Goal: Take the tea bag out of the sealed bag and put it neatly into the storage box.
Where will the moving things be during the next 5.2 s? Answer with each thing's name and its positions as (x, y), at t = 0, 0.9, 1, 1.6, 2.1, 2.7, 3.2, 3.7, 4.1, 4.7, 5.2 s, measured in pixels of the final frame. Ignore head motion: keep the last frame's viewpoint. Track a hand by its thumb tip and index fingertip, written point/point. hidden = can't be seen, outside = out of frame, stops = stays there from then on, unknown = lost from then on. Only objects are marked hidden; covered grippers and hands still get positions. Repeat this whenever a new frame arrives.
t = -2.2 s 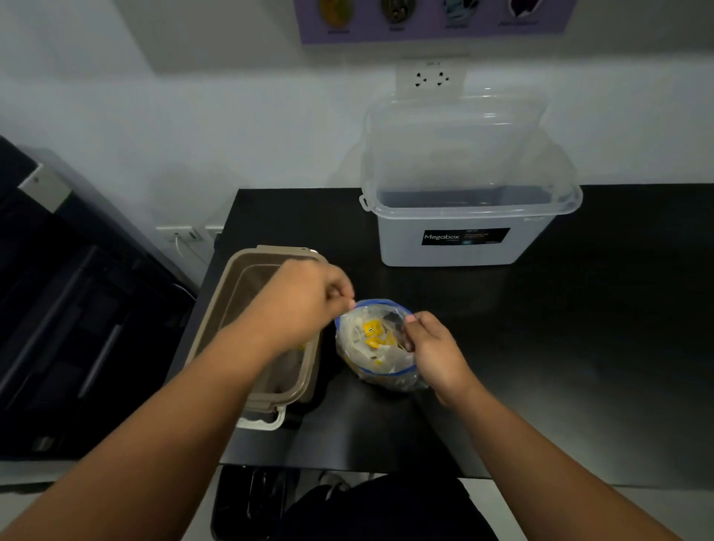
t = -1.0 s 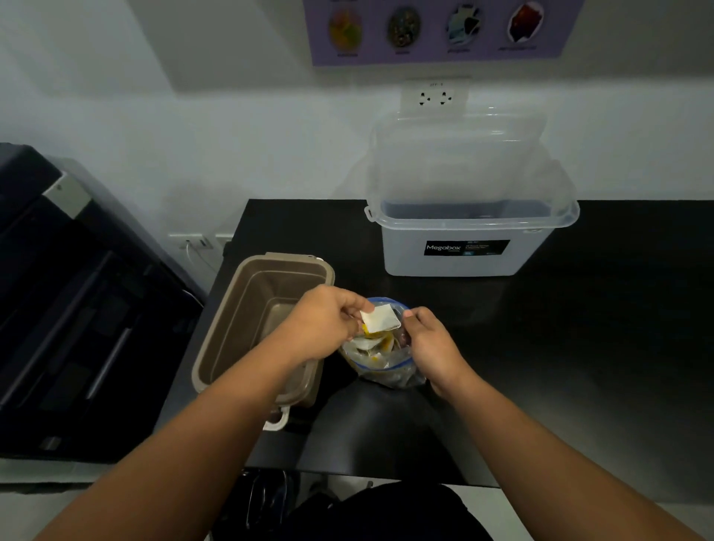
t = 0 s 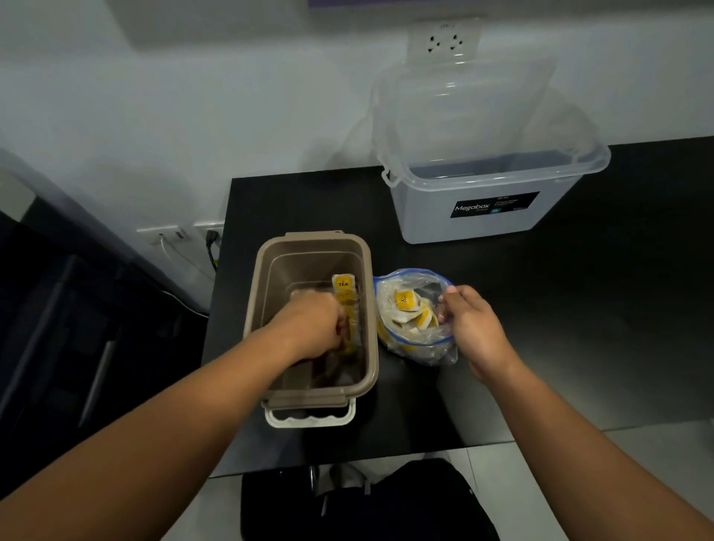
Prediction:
clear zip bag with blue seal: (415, 317) (413, 318) (414, 319) (437, 322) (442, 319) (437, 320) (422, 313) (416, 318) (415, 321) (412, 320) (420, 321)
tea bag with yellow tag: (346, 335) (349, 349) (349, 349) (349, 349) (349, 349) (349, 349) (349, 349) (349, 349) hidden hidden hidden
tea bag with yellow tag: hidden hidden hidden hidden (441, 310) (437, 284) (352, 278) (336, 335) (350, 348) (351, 352) (351, 355)
left hand: (342, 338)/(345, 339) (371, 288)/(364, 285) (395, 286)/(390, 284) (425, 323)/(408, 300) (444, 317)/(441, 308) (438, 265)/(439, 261) (332, 257)/(342, 252) (334, 323)/(333, 323) (343, 342)/(349, 341) (340, 340)/(351, 340) (413, 292)/(412, 288)
right hand: (447, 287)/(437, 304) (445, 288)/(436, 308) (446, 286)/(440, 309) (455, 282)/(445, 303) (456, 279)/(447, 297) (457, 276)/(449, 297) (447, 274)/(440, 294) (446, 283)/(440, 308) (447, 292)/(435, 312) (441, 292)/(434, 319) (448, 291)/(444, 314)

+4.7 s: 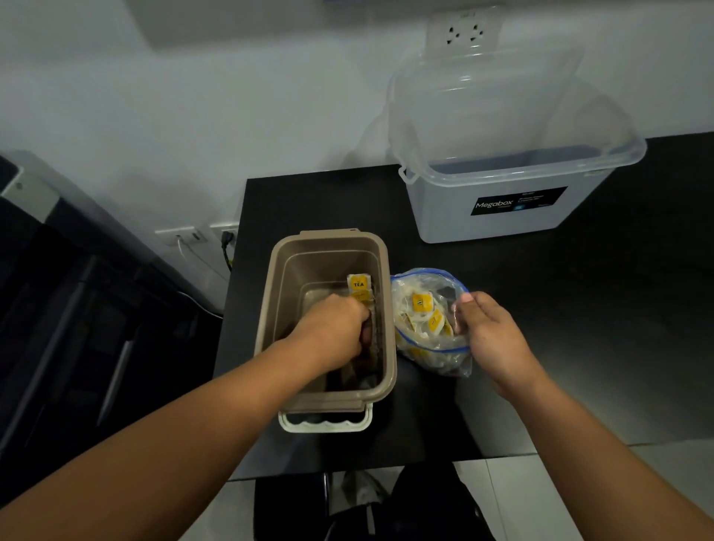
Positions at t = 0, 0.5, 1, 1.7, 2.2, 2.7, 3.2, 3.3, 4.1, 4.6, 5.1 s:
clear zip bag with blue seal: (431, 322) (439, 324) (465, 331) (461, 333) (438, 324) stops
tea bag with yellow tag: hidden hidden hidden (463, 306) (376, 282) (358, 363) (364, 365) (364, 366) (366, 349) (362, 345) (363, 342)
left hand: (356, 342)/(367, 342) (433, 292)/(433, 288) (458, 339)/(428, 312) (442, 301)/(452, 287) (354, 275)/(359, 271) (354, 361)/(355, 356) (353, 354)/(353, 346) (354, 356)/(352, 345) (346, 370)/(343, 374) (355, 365)/(349, 366) (359, 351)/(345, 348)
right hand: (461, 293)/(454, 321) (469, 292)/(465, 316) (476, 292)/(463, 317) (474, 291)/(473, 314) (469, 288)/(467, 314) stops

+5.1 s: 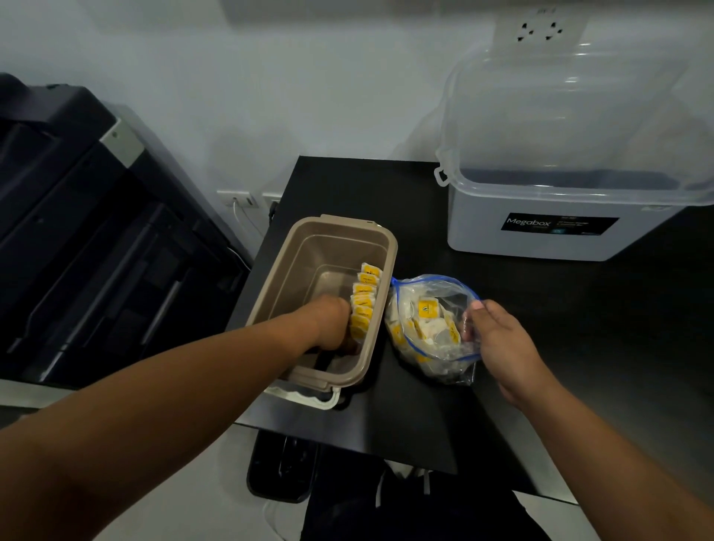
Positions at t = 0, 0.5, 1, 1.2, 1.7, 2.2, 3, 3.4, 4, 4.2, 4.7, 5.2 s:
clear zip bag with blue seal: (432, 329) (433, 330) (446, 343) (447, 340) (447, 337) (437, 325) (441, 324) (440, 324) (473, 340) (475, 342) (482, 339) (488, 339)
tea bag with yellow tag: hidden hidden hidden hidden (459, 315) (338, 295) (354, 333) (346, 349) hidden hidden hidden hidden
left hand: (353, 339)/(343, 332) (356, 340)/(340, 331) (449, 312)/(462, 310) (453, 312)/(455, 316) (462, 301)/(460, 302) (343, 292)/(341, 291) (348, 329)/(355, 326) (357, 305)/(355, 299) (460, 330)/(460, 324) (445, 333)/(451, 329) (461, 338)/(460, 331) (471, 348)/(466, 338)
right hand: (472, 301)/(462, 327) (472, 301)/(462, 328) (473, 302)/(460, 321) (476, 302)/(457, 314) (482, 300)/(466, 310) (472, 314)/(487, 305) (470, 360)/(480, 336) (479, 342)/(472, 334) (501, 319)/(485, 325) (501, 319)/(487, 326) (507, 315)/(494, 321) (509, 311)/(497, 315)

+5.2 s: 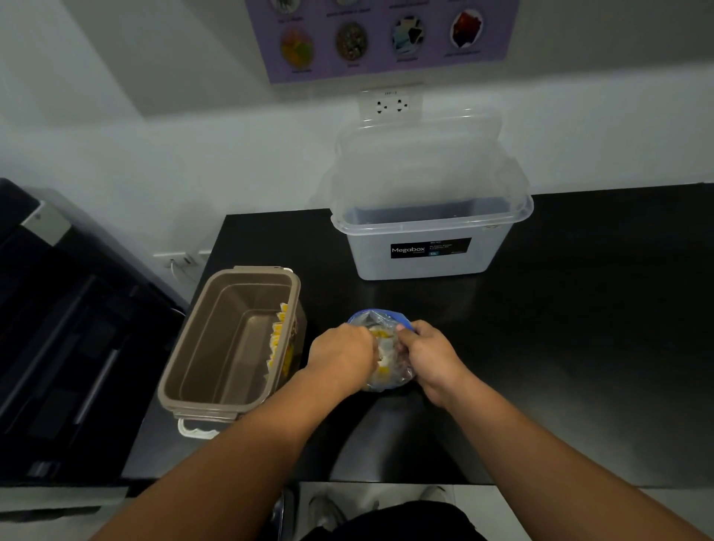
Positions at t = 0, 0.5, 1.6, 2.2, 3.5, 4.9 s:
clear zip bag with blue seal: (385, 351) (374, 348) (344, 352) (344, 353) (353, 349) (351, 348)
tea bag with yellow tag: hidden (372, 332) (230, 388) (250, 384) hidden hidden
left hand: (373, 362)/(371, 354) (371, 319)/(372, 315) (250, 379)/(260, 375) (262, 375)/(263, 373) (340, 348)/(344, 348) (344, 322)/(348, 322)
right hand: (398, 325)/(390, 330) (398, 321)/(389, 327) (378, 339)/(369, 344) (376, 339)/(366, 347) (371, 327)/(362, 335) (375, 328)/(377, 313)

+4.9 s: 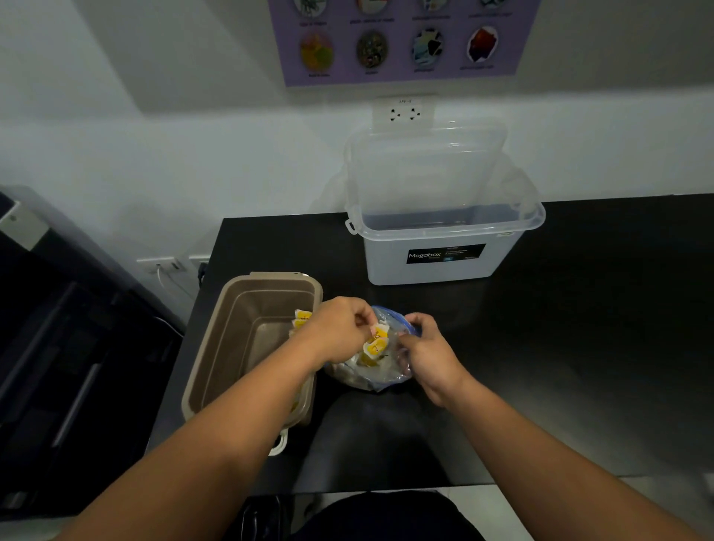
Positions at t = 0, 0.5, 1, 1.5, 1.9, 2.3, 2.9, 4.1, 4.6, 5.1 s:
tea bag with yellow tag: (377, 340) (388, 330) (393, 335) (379, 310) (339, 303) (269, 329) hidden (298, 396) (293, 400) (293, 400)
left hand: (373, 328)/(377, 328) (369, 325)/(376, 326) (388, 350)/(389, 342) (369, 305)/(372, 308) (334, 292)/(343, 291) (268, 337)/(286, 316) (283, 402)/(289, 397) (280, 399)/(277, 397) (270, 400)/(272, 409) (275, 372)/(297, 364)
right hand: (400, 334)/(399, 319) (402, 333)/(395, 324) (401, 329)/(395, 323) (404, 334)/(395, 326) (401, 331)/(392, 321) (397, 328)/(388, 323) (395, 337)/(389, 327) (389, 336)/(384, 329) stops

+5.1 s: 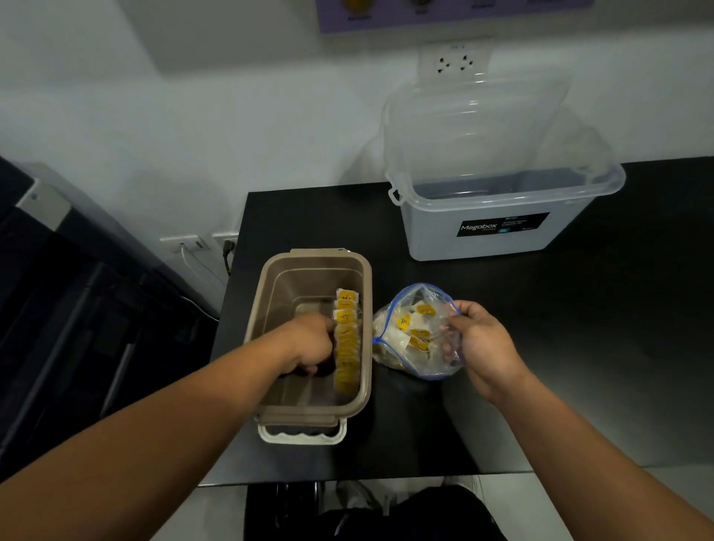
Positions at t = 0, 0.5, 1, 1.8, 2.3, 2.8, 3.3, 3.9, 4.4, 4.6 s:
clear zip bag with blue seal: (417, 332) (419, 332) (438, 331) (415, 327) (420, 336) (420, 338) (417, 337) (422, 342) (444, 346) (441, 343)
tea bag with yellow tag: (400, 323) (400, 323) (374, 333) (320, 352) (332, 374) (343, 393) (343, 387) (343, 387) hidden hidden
left hand: (322, 354)/(343, 346) (404, 285)/(409, 278) (419, 319)/(419, 317) (318, 343)/(314, 344) (334, 375)/(340, 375) (332, 384)/(333, 386) (312, 396)/(321, 398) (411, 308)/(418, 307) (423, 348)/(416, 330) (424, 329)/(422, 325)
right hand: (444, 321)/(437, 311) (455, 316)/(443, 312) (454, 309)/(443, 311) (450, 297)/(441, 300) (454, 313)/(445, 314) (453, 314)/(443, 315) (451, 314)/(440, 314) (456, 316)/(448, 320) (461, 312)/(450, 313) (461, 309)/(449, 311)

